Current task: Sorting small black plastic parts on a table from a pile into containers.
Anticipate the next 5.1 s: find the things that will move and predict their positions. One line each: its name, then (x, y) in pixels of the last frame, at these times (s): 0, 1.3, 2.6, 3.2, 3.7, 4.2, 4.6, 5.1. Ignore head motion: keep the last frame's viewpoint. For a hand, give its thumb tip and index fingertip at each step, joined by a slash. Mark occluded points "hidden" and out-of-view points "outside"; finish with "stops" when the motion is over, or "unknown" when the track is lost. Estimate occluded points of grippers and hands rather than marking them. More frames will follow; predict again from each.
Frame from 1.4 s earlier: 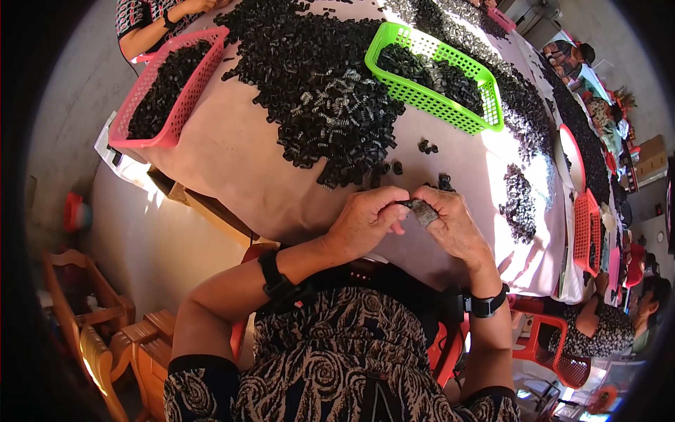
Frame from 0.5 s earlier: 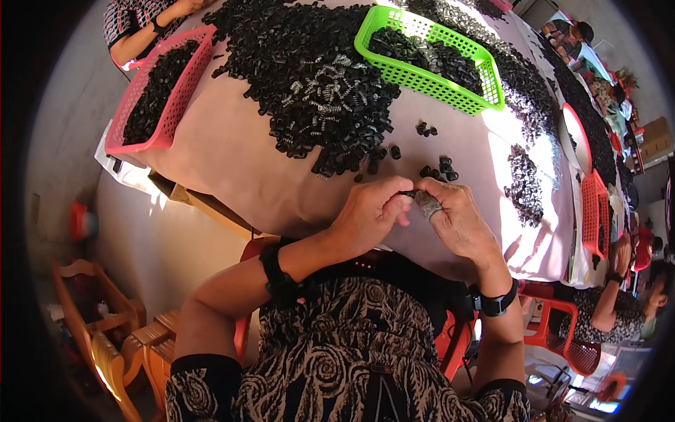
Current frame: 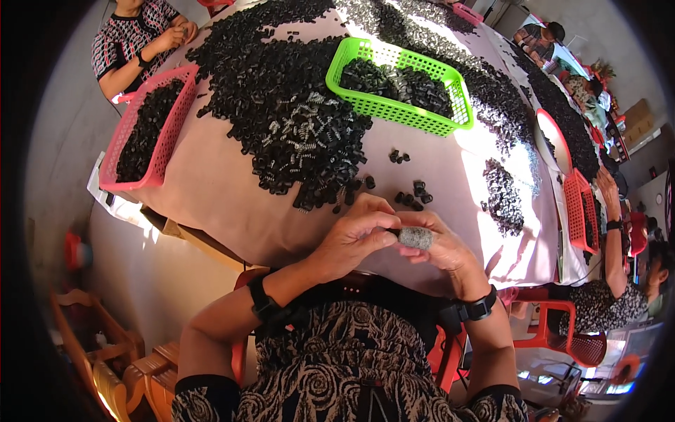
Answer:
small black plastic clip: hidden hidden hidden hidden (322, 162) (328, 169) (340, 175) (343, 177)
left hand: (389, 239)/(397, 228) (380, 226)/(388, 218) (383, 222)/(388, 215) (366, 203)/(374, 194) (321, 167)/(326, 155) (329, 173)/(335, 164) (340, 180)/(345, 170) (342, 184)/(347, 172)
right hand: (399, 230)/(388, 230) (442, 186)/(440, 184) (393, 230)/(388, 221) (406, 203)/(399, 196) (369, 191)/(358, 173) (377, 185)/(368, 168) (411, 173)/(405, 162) (403, 190)/(392, 176)

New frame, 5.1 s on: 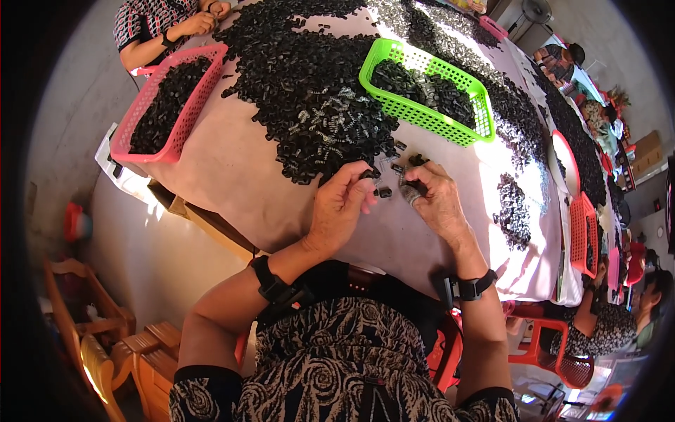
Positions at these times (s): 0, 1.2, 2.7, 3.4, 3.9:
small black plastic clip: (367, 174) (382, 190) (392, 203) (394, 206) (389, 198)
left hand: (366, 181)/(371, 169) (380, 196)/(385, 186) (389, 209)/(397, 197) (391, 213)/(398, 201) (386, 204)/(392, 194)
right hand: (421, 193)/(412, 179) (428, 202)/(413, 185) (405, 204)/(407, 197) (410, 207)/(408, 201) (440, 188)/(433, 182)

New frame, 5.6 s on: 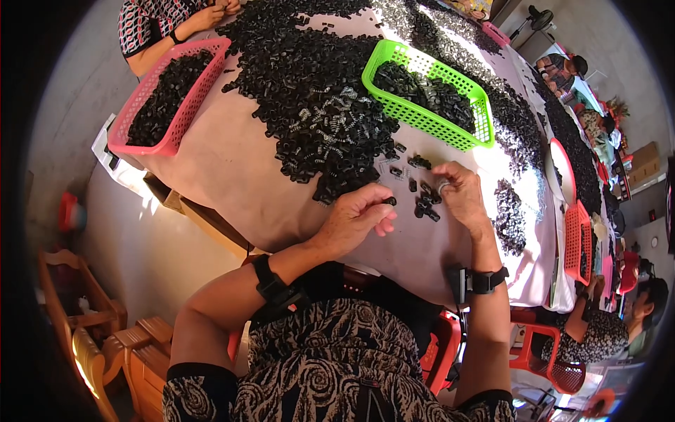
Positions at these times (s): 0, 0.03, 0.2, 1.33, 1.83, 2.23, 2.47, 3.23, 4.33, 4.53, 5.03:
small black plastic clip: (389, 200) (390, 201) (389, 201) (393, 206) (392, 207) (393, 212) (397, 218) (399, 220) (408, 243) hidden hidden
left hand: (387, 206)/(393, 201) (386, 206)/(393, 201) (386, 207)/(392, 200) (389, 212)/(396, 205) (389, 213)/(394, 205) (389, 219)/(396, 210) (390, 224)/(400, 213) (392, 224)/(401, 215) (406, 255)/(418, 243) (403, 242)/(416, 222) (394, 231)/(402, 219)
right hand: (443, 184)/(435, 173) (443, 182)/(436, 170) (443, 173)/(437, 161) (412, 208)/(403, 203) (411, 216)/(406, 203) (417, 220)/(409, 209) (417, 226)/(411, 217) (412, 231)/(408, 223) (413, 245)/(404, 258) (436, 214)/(434, 238) (452, 141)/(455, 156)

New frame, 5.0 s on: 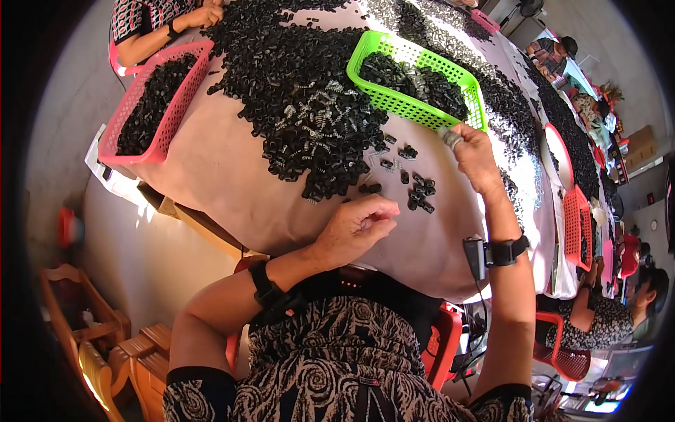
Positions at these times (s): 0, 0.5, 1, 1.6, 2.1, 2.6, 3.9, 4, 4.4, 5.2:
left hand: (388, 225)/(395, 212) (389, 226)/(396, 214) (385, 210)/(388, 187) (384, 208)/(389, 195) (383, 207)/(388, 197) (384, 208)/(388, 200) (386, 212)/(391, 202) (385, 212)/(390, 201) (386, 214)/(391, 202) (380, 205)/(387, 193)
right hand: (444, 129)/(448, 145) (414, 160)/(398, 146) (402, 200)/(400, 177) (392, 209)/(398, 195) (408, 204)/(407, 196) (438, 173)/(429, 164) (406, 203)/(404, 199) (407, 205)/(405, 200) (402, 206)/(401, 201) (436, 182)/(431, 179)

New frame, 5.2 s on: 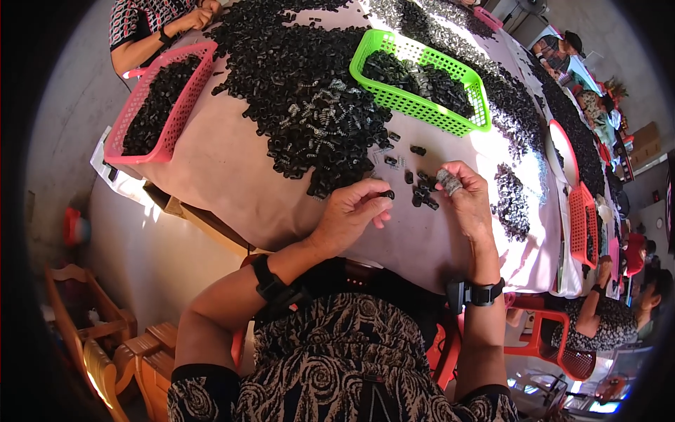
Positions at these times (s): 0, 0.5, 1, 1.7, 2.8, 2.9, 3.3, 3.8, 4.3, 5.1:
left hand: (384, 201)/(391, 190) (384, 202)/(391, 191) (385, 203)/(391, 193) (375, 200)/(381, 191) (373, 204)/(378, 193) (375, 203)/(381, 192) (375, 196)/(383, 187) stops
right hand: (440, 178)/(436, 176) (421, 194)/(416, 175) (470, 178)/(460, 179) (459, 178)/(454, 180) (473, 180)/(456, 203) (479, 178)/(460, 202) (452, 179)/(448, 182) (441, 177)/(438, 174) (443, 176)/(439, 173) (430, 157)/(428, 146)

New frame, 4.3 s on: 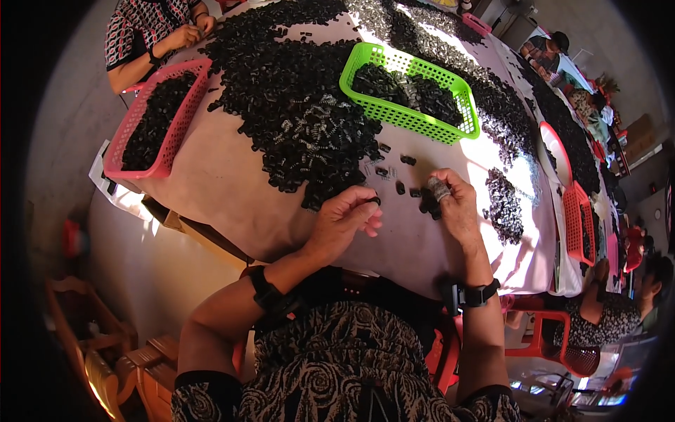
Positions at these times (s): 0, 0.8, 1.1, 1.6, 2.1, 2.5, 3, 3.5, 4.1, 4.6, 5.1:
small black plastic clip: (374, 200) (376, 203) (376, 203) (377, 205) (378, 204) (379, 204) (380, 205) (382, 208) (384, 214) (381, 207) (385, 213)
small black plastic clip half: hidden hidden hidden (412, 176) (410, 179) (402, 188) (388, 203) (388, 207) (389, 214) (387, 207) (392, 214)
right hand: (434, 184)/(430, 182) (420, 167)/(418, 156) (423, 177)/(418, 167) (429, 180)/(418, 168) (423, 185)/(413, 175) (409, 188)/(407, 183) (392, 207)/(393, 198) (400, 214)/(395, 200) (401, 227)/(393, 215) (400, 221)/(394, 212) (410, 222)/(402, 218)

